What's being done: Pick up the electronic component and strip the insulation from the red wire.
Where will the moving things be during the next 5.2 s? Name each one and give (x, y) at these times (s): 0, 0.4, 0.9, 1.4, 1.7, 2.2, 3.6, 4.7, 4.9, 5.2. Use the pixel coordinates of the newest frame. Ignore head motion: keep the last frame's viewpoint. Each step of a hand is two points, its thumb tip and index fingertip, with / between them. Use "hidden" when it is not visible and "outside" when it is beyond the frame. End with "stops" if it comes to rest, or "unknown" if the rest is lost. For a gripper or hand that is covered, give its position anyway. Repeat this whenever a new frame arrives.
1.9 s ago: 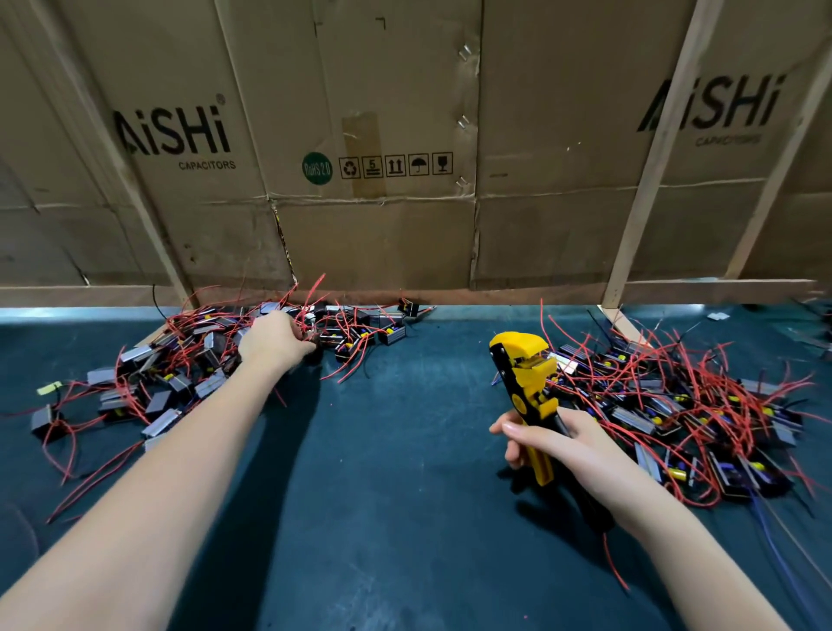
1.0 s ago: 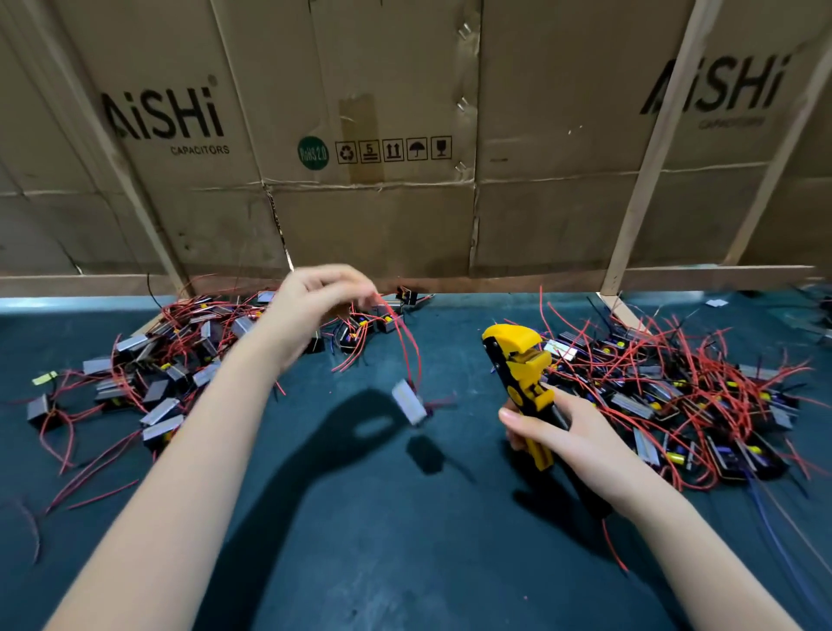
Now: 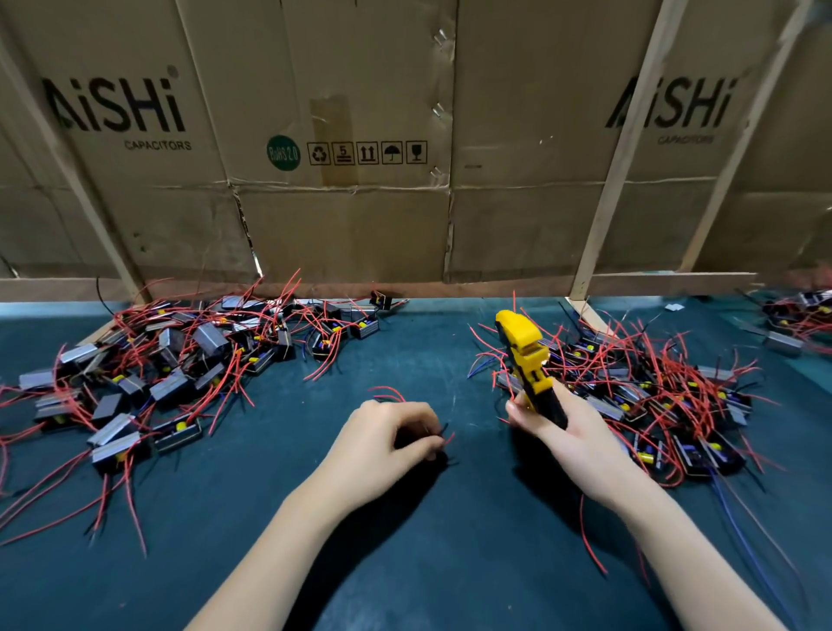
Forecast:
yellow and black wire stripper: (530, 367) (511, 380) (499, 391) (493, 398) (490, 398) (485, 401) (502, 389) (500, 398) (529, 368) (564, 361)
small black component with red wires: (411, 436) (399, 430) (394, 434) (391, 428) (396, 425) (394, 427) (391, 423) hidden hidden hidden
small black component with red wires: (322, 346) (322, 346) (322, 346) (322, 346) (322, 346) (322, 346) (322, 346) (322, 346) (322, 346) (355, 376)
left hand: (440, 441)/(436, 446) (433, 427)/(432, 438) (437, 440)/(438, 452) (423, 426)/(424, 442) (422, 427)/(425, 443) (429, 425)/(430, 442) (436, 430)/(426, 428) (325, 388)/(336, 376) (329, 383)/(327, 362) (342, 380)/(329, 339)
right hand: (504, 408)/(516, 416) (513, 417)/(560, 395) (515, 436)/(546, 401) (506, 440)/(541, 404) (504, 442)/(539, 413) (503, 437)/(537, 421) (510, 425)/(547, 400) (502, 407)/(483, 461) (519, 383)/(505, 420) (543, 363)/(518, 405)

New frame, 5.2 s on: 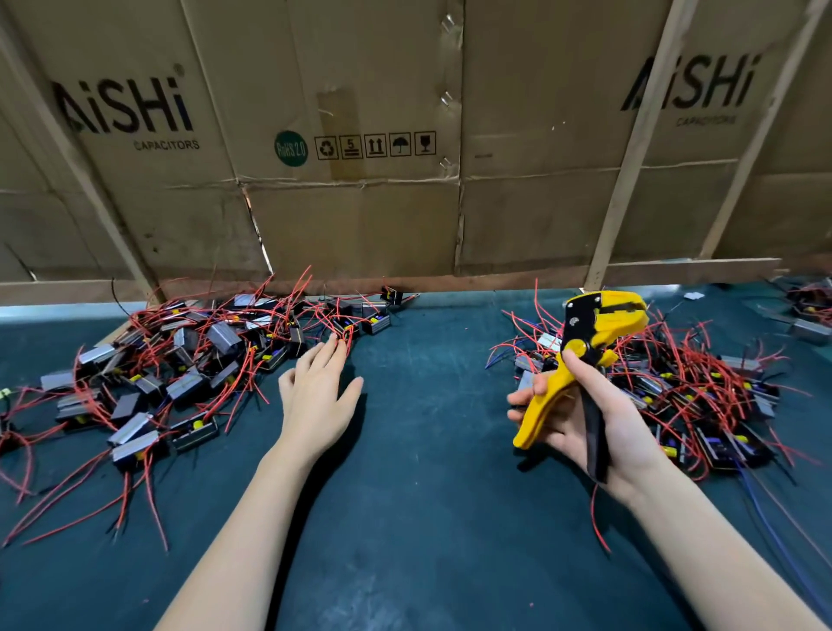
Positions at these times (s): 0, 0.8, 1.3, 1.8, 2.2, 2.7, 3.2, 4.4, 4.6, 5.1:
yellow and black wire stripper: (582, 354) (573, 356) (559, 364) (559, 360) (544, 368) (522, 381) (527, 376) (511, 387) (529, 379) (525, 386)
small black component with red wires: (367, 372) (453, 446) (453, 448) (443, 428) (429, 422) (446, 440) (434, 438) (424, 447) stops
left hand: (355, 376)/(341, 335) (432, 424)/(442, 417) (455, 431)/(424, 407) (433, 401)/(424, 393) (417, 385)/(423, 386) (417, 411)/(425, 410) (442, 400)/(447, 428) (446, 416)/(445, 448) (453, 423)/(451, 421) (451, 413)/(450, 413)
right hand: (561, 356)/(535, 399) (564, 354)/(526, 406) (530, 384)/(525, 404) (531, 389)/(524, 394) (519, 394)/(518, 414) (509, 404)/(543, 408) (513, 401)/(550, 411) (516, 417)/(556, 409) (524, 409)/(578, 395) (522, 413)/(572, 402)

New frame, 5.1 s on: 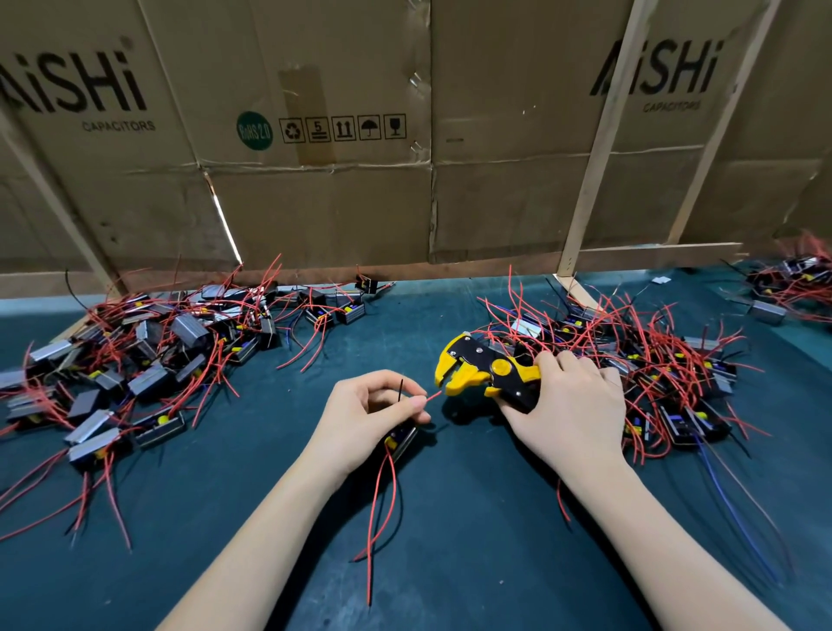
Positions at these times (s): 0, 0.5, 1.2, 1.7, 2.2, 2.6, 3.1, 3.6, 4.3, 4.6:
yellow and black wire stripper: (498, 371) (496, 371) (537, 335) (533, 339) (521, 345) (516, 347) (513, 352) (512, 357) (513, 362) (508, 363)
small black component with red wires: (400, 438) (404, 439) (497, 372) (497, 372) (497, 372) (497, 372) hidden hidden hidden hidden
small black component with red wires: (317, 315) (317, 315) (317, 315) (319, 321) (384, 395) (398, 420) (391, 422) (387, 415) (382, 406) (382, 405)
left hand: (423, 400)/(423, 400) (424, 401)/(424, 401) (382, 381)/(379, 339) (322, 375)/(324, 369) (430, 406)/(432, 380) (425, 426)/(439, 418) (406, 427)/(419, 422) (423, 418)/(418, 416) (415, 394)/(415, 405) (414, 394)/(414, 405)
right hand: (495, 397)/(543, 385) (498, 405)/(541, 407) (516, 354)/(552, 371) (512, 356)/(547, 373) (504, 367)/(537, 372) (502, 372)/(540, 378) (498, 378)/(538, 380) (497, 382)/(540, 382) (513, 394)/(560, 377) (509, 392)/(553, 382)

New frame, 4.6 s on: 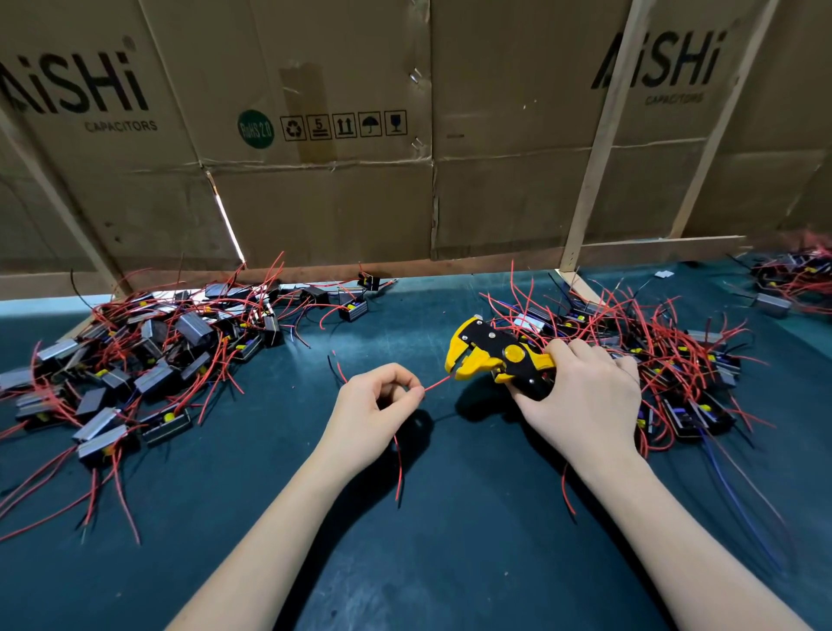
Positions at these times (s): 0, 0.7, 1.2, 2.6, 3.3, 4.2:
yellow and black wire stripper: (511, 358) (522, 354) (517, 356) (534, 346) (506, 364) (494, 367)
small black component with red wires: (386, 401) (369, 402) (414, 429) (403, 461) (407, 456) (411, 465)
left hand: (418, 390)/(418, 400) (359, 346)/(361, 367) (420, 388)/(425, 396) (431, 424)/(430, 422) (423, 398)/(423, 409) (424, 403)/(424, 420)
right hand: (512, 386)/(556, 377) (513, 377)/(562, 365) (510, 383)/(559, 370) (522, 376)/(570, 366) (515, 398)/(552, 375) (503, 401)/(540, 388)

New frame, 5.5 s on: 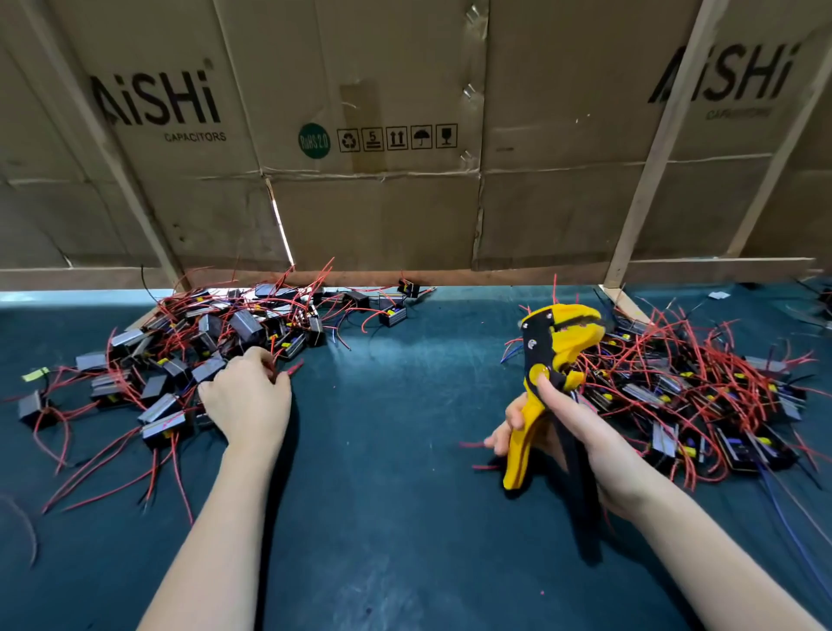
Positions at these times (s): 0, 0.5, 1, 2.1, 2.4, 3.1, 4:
yellow and black wire stripper: (549, 375) (609, 353) (545, 375) (585, 362) (564, 370) (575, 364) (551, 376)
small black component with red wires: hidden hidden (442, 442) (472, 485) (481, 485) (485, 511) (457, 446)
left hand: (279, 375)/(274, 369) (361, 337)/(363, 330) (446, 375)/(458, 372) (453, 461)/(427, 480) (492, 441)/(485, 448) (508, 471)/(505, 470) (476, 408)/(478, 416)
right hand: (537, 381)/(518, 433) (575, 358)/(555, 394) (522, 410)/(518, 431) (546, 384)/(558, 399) (532, 393)/(563, 396) (569, 392)/(621, 373) (544, 406)/(594, 394)

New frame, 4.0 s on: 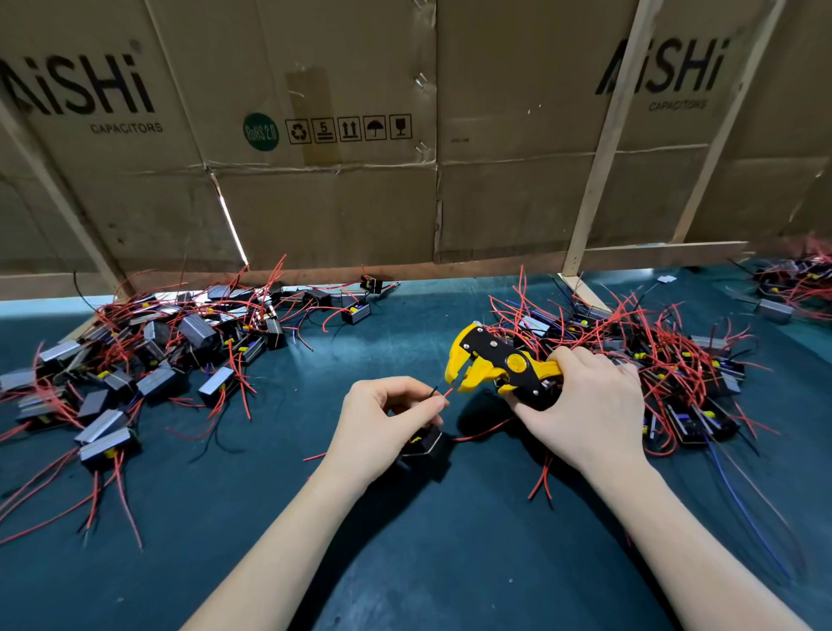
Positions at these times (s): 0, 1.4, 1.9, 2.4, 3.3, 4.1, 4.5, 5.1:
yellow and black wire stripper: (514, 366) (502, 369) (496, 375) (507, 361) (539, 354) (541, 346) (520, 367) (576, 342)
small black component with red wires: (421, 442) (425, 447) (425, 450) (426, 449) (508, 409) stops
small black component with red wires: (217, 384) (217, 384) (217, 384) (217, 384) hidden (420, 434) (427, 438) (431, 461)
left hand: (440, 402)/(442, 410) (438, 403)/(448, 420) (437, 403)/(443, 426) (451, 420)/(449, 412) (227, 384)/(220, 355) (404, 415)/(409, 413) (420, 421)/(417, 415) (429, 449)/(434, 433)
right hand: (507, 395)/(555, 380) (502, 395)/(550, 374) (505, 406)/(545, 393) (505, 385)/(554, 367) (498, 386)/(505, 399) (499, 363)/(497, 397) (499, 403)/(478, 402) (507, 371)/(521, 362)

